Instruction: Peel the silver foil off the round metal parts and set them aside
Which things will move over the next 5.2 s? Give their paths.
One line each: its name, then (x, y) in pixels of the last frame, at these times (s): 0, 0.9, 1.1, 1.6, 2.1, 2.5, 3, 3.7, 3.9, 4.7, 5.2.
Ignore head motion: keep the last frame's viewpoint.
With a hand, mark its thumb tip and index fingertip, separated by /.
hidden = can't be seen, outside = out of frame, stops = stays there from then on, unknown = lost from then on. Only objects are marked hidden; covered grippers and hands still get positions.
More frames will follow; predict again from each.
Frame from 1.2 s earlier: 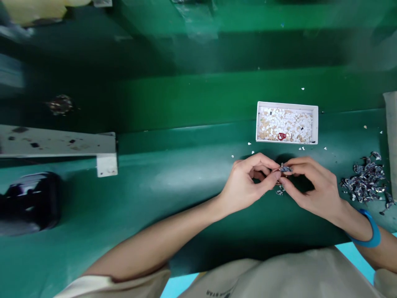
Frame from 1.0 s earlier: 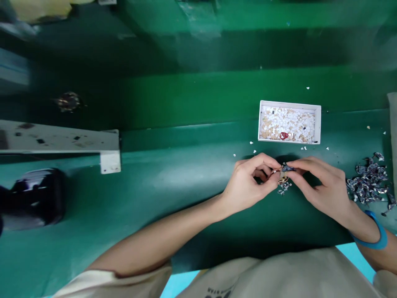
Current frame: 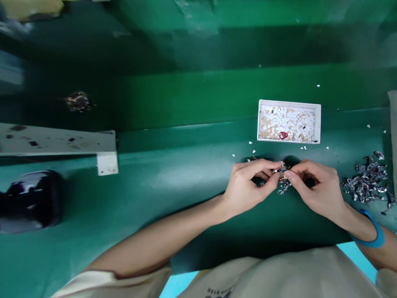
round rose-gold metal part: (282, 171) (284, 176) (281, 176) (219, 112) (209, 93) stops
round rose-gold metal part: (78, 102) (78, 102) (78, 102) (78, 102) (106, 96) (116, 93) (151, 94) (263, 158) (274, 171) (274, 171) (277, 185)
left hand: (278, 174)/(284, 166) (280, 179)/(281, 178) (276, 175)/(273, 175) (214, 110)/(208, 115) (155, 95)/(130, 70) (140, 97)/(125, 80) (156, 93)/(147, 87) (262, 153)/(259, 145) (277, 173)/(281, 164) (274, 172)/(280, 158) (279, 183)/(287, 178)
right hand: (287, 173)/(291, 179) (286, 178)/(287, 180) (291, 170)/(283, 175) (296, 164)/(295, 163) (291, 175)/(283, 173) (292, 176)/(288, 179) (289, 176)/(288, 177) (291, 177)/(289, 177) (292, 175)/(288, 175) (291, 171)/(289, 170) (289, 176)/(283, 176)

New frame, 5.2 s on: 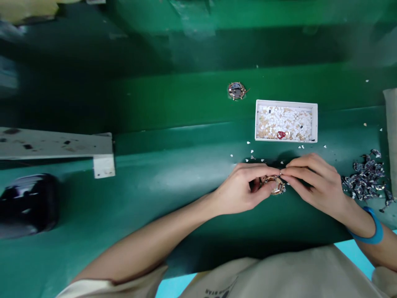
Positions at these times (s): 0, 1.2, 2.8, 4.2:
round rose-gold metal part: (275, 184) (272, 178) (268, 171) (264, 175)
left hand: (277, 183)/(285, 177) (276, 183)/(284, 173) (268, 175)/(271, 161) (277, 174)/(279, 178)
right hand: (287, 175)/(281, 175) (284, 176)/(280, 178) (375, 156)/(375, 154) (283, 178)/(284, 177)

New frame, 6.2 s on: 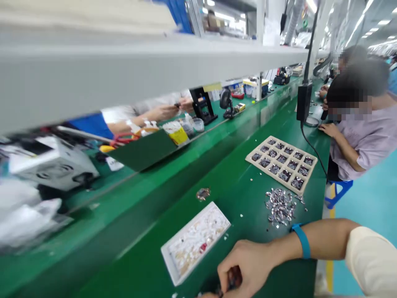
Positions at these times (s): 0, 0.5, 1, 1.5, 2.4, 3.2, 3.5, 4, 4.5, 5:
round rose-gold metal part: (225, 290) outside outside (199, 295) (220, 289) outside (206, 287) (211, 296) (207, 294) (202, 292)

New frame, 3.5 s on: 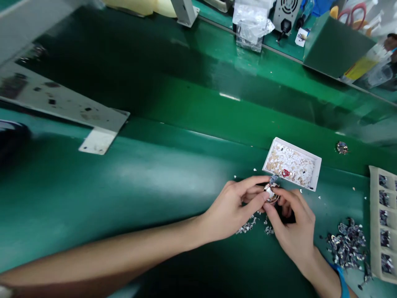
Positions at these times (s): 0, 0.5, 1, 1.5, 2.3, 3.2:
round rose-gold metal part: (271, 193) (270, 203) (268, 198) (268, 192) (270, 192) (262, 199)
left hand: (269, 195)/(274, 180) (270, 199)/(275, 198) (269, 194)/(276, 184) (268, 195)/(274, 182) (267, 199)/(274, 183) (263, 195)/(267, 193)
right hand: (270, 203)/(273, 192) (277, 205)/(277, 205) (276, 192)/(273, 191) (275, 190)/(274, 188) (275, 189)/(274, 188) (274, 195)/(275, 199)

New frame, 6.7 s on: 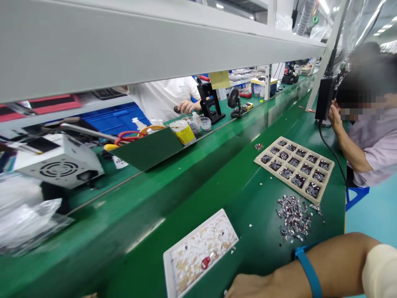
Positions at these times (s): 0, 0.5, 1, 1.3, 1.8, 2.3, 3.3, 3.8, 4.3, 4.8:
round rose-gold metal part: hidden hidden outside outside (154, 236) stops

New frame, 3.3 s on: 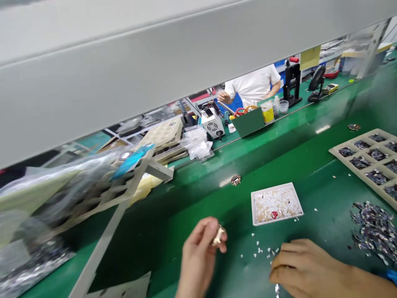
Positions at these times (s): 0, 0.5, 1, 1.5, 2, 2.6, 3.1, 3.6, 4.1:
round rose-gold metal part: (218, 236) (268, 268) (270, 264) (271, 265) (273, 268) (266, 258) (265, 261) (261, 264) (261, 262)
right hand: (277, 279)/(273, 283) (281, 261)/(268, 269) (275, 253)/(268, 254) (277, 238)/(275, 246) (278, 245)/(277, 256) (282, 254)/(279, 259) (283, 249)/(281, 254) (284, 252)/(279, 256) (286, 257)/(279, 261)

